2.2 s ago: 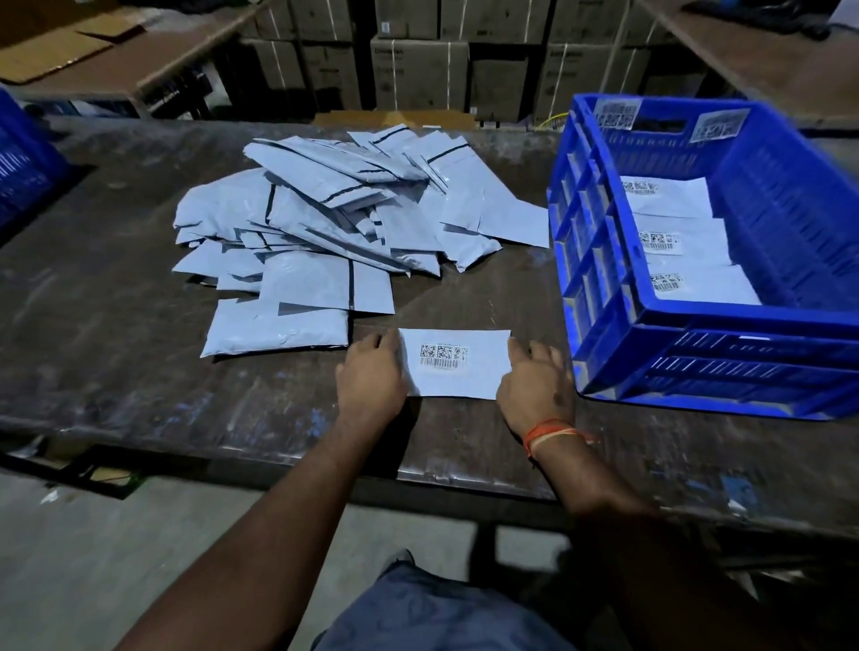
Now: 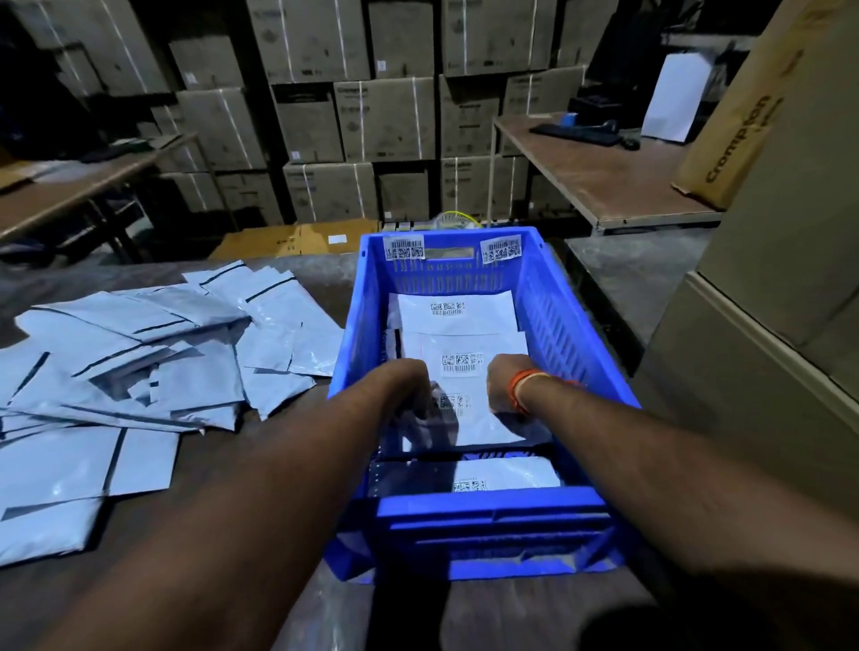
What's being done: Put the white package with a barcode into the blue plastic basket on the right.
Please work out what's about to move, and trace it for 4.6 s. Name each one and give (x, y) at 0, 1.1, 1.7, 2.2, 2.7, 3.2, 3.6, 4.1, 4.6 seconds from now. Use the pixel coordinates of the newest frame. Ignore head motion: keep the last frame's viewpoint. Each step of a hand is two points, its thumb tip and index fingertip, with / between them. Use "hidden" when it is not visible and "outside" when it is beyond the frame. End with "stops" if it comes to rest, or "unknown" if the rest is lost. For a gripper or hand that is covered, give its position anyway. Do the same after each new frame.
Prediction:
white package with barcode label: (199, 376) (199, 376) (182, 383) (200, 401) (210, 557) (210, 554) (199, 508) (217, 546) (231, 540)
left hand: (417, 413)/(414, 411) (186, 343)/(205, 334) (128, 401)/(150, 378) (133, 439)/(130, 425) (105, 570)/(113, 554) (187, 474)/(217, 463) (184, 536)/(180, 502) (154, 607)/(195, 554) (182, 557)/(197, 509)
right hand: (499, 400)/(501, 387) (226, 340)/(227, 345) (179, 400)/(182, 396) (236, 384)/(224, 399) (273, 533)/(283, 516) (196, 640)/(219, 638) (168, 620)/(171, 621) (252, 562)/(242, 562) (200, 555)/(243, 504)

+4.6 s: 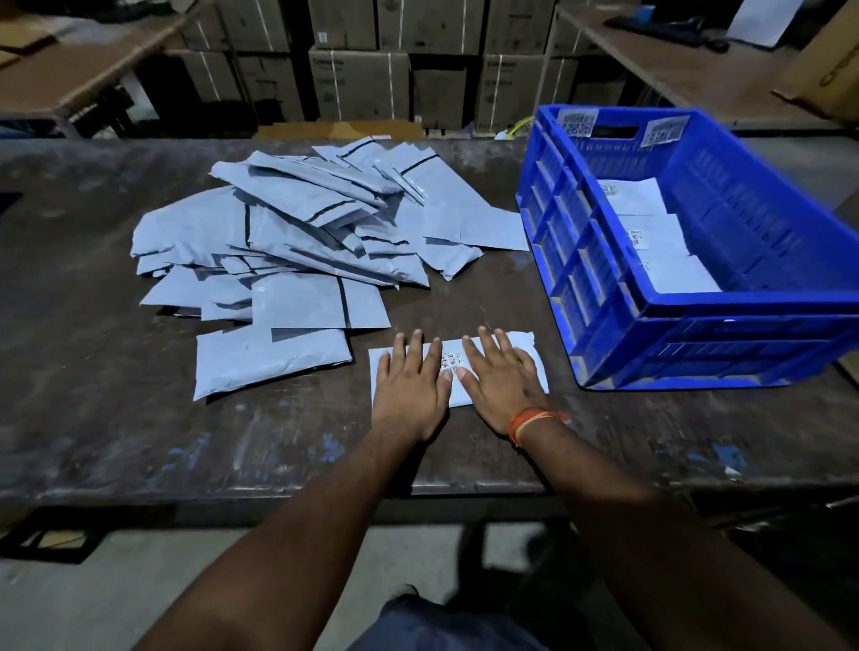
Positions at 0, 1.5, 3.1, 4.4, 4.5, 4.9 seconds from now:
white package with barcode label: (456, 368) (482, 233) (705, 297) (693, 299) stops
white barcode package with black stripe: (365, 267) (365, 267) (365, 267) (379, 280) stops
left hand: (444, 369)/(435, 339) (400, 231)/(408, 212) (637, 292)/(616, 292) (364, 281)/(373, 271) (359, 281)/(370, 273) (367, 300)/(374, 287)
right hand: (464, 366)/(471, 337) (556, 220)/(554, 211) (751, 295)/(747, 288) (418, 284)/(410, 269) (424, 278)/(416, 270) (418, 295)/(407, 285)

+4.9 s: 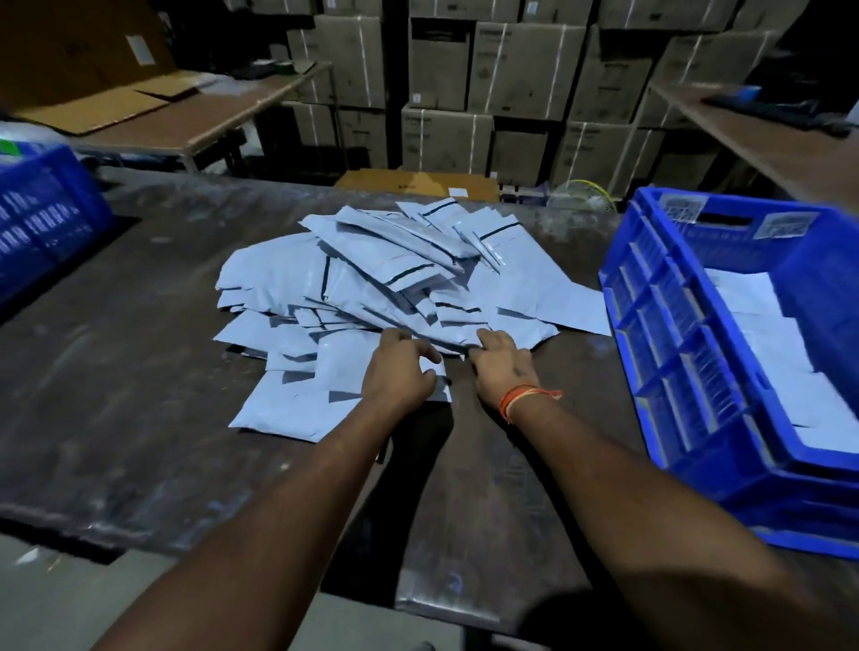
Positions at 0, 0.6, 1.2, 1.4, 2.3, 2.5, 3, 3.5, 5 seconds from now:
white barcode package with black stripe: (446, 348) (469, 388) (508, 453) (495, 490) (538, 469) (538, 474) (528, 486) (522, 486) (847, 332)
left hand: (430, 373)/(439, 359) (421, 410)/(436, 367) (458, 422)/(448, 410) (441, 449)/(439, 443) (487, 441)/(471, 420) (505, 462)/(482, 420) (498, 460)/(493, 411) (495, 478)/(493, 439) (745, 303)/(759, 282)
right hand: (483, 371)/(472, 357) (523, 428)/(518, 429) (579, 432)/(570, 399) (568, 469)/(554, 450) (482, 560)/(491, 581) (548, 531)/(540, 524) (565, 492)/(563, 462) (551, 489)/(563, 447) outside

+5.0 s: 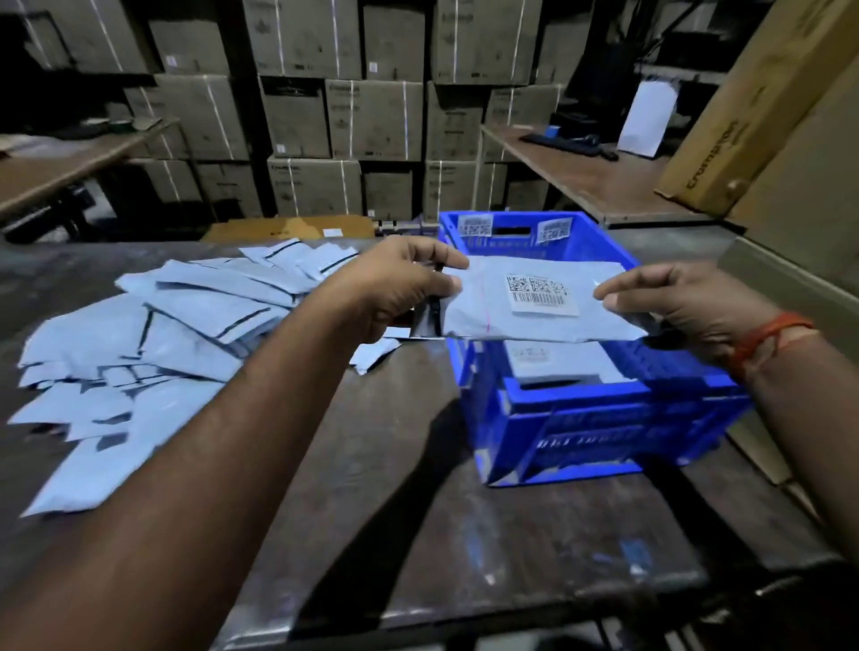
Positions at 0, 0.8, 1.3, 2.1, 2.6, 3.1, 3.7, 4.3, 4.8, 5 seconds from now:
white barcode package with black stripe: (540, 299) (559, 362) (568, 389) (606, 381) (606, 381) (606, 381) (606, 381) hidden hidden hidden
white package with green sticker: (208, 310) (208, 310) (208, 310) (208, 310) (208, 310) (222, 313) (311, 369) (357, 495) stops

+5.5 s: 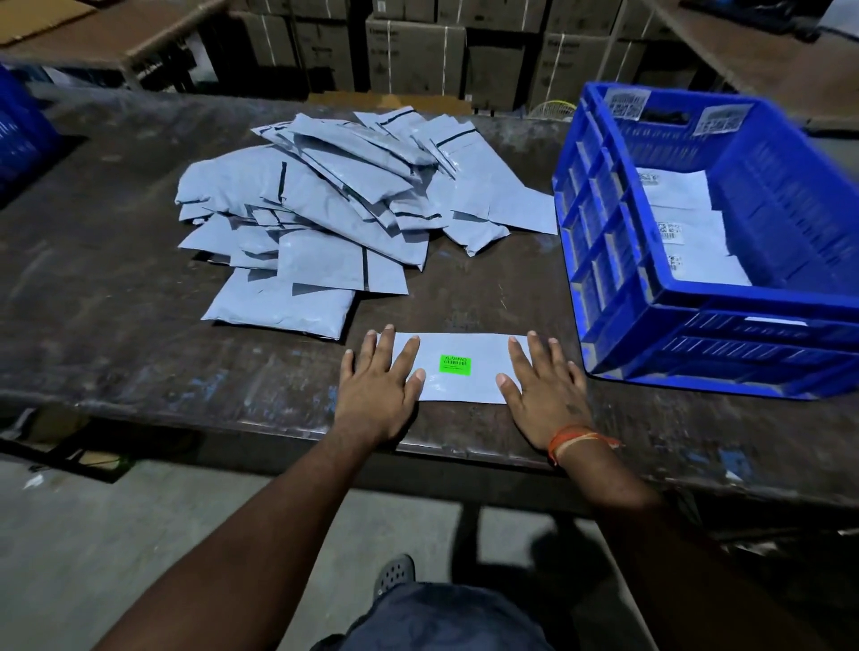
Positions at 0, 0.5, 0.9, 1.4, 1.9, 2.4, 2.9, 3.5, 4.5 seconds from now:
white package with green sticker: (458, 368) (456, 366) (460, 362) (445, 363) (383, 350) (173, 354) (35, 340) outside outside
left hand: (416, 370)/(411, 337) (399, 368)/(387, 343) (391, 355)/(405, 337) (385, 349)/(394, 342) (322, 344)/(323, 332) (103, 360)/(90, 349) outside outside outside
right hand: (506, 375)/(516, 339) (512, 396)/(520, 371) (506, 387)/(520, 365) (502, 378)/(499, 346) (438, 376)/(429, 355) (223, 361)/(223, 346) (38, 339)/(53, 328) outside outside

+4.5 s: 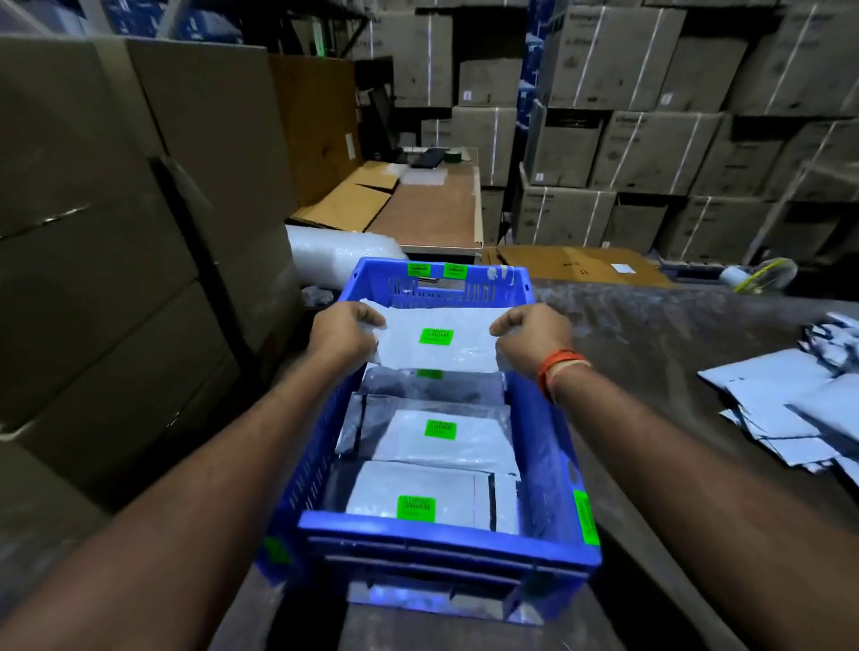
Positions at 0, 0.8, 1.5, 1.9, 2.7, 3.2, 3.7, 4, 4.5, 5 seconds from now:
white package with green sticker: (436, 338) (435, 358) (437, 371) (437, 371) hidden hidden hidden hidden hidden hidden
left hand: (368, 338)/(382, 328) (386, 353)/(387, 339) (750, 421)/(744, 401) outside outside outside outside outside outside outside
right hand: (509, 339)/(494, 332) (486, 345)/(488, 337) (773, 439)/(759, 423) outside outside outside outside outside outside outside

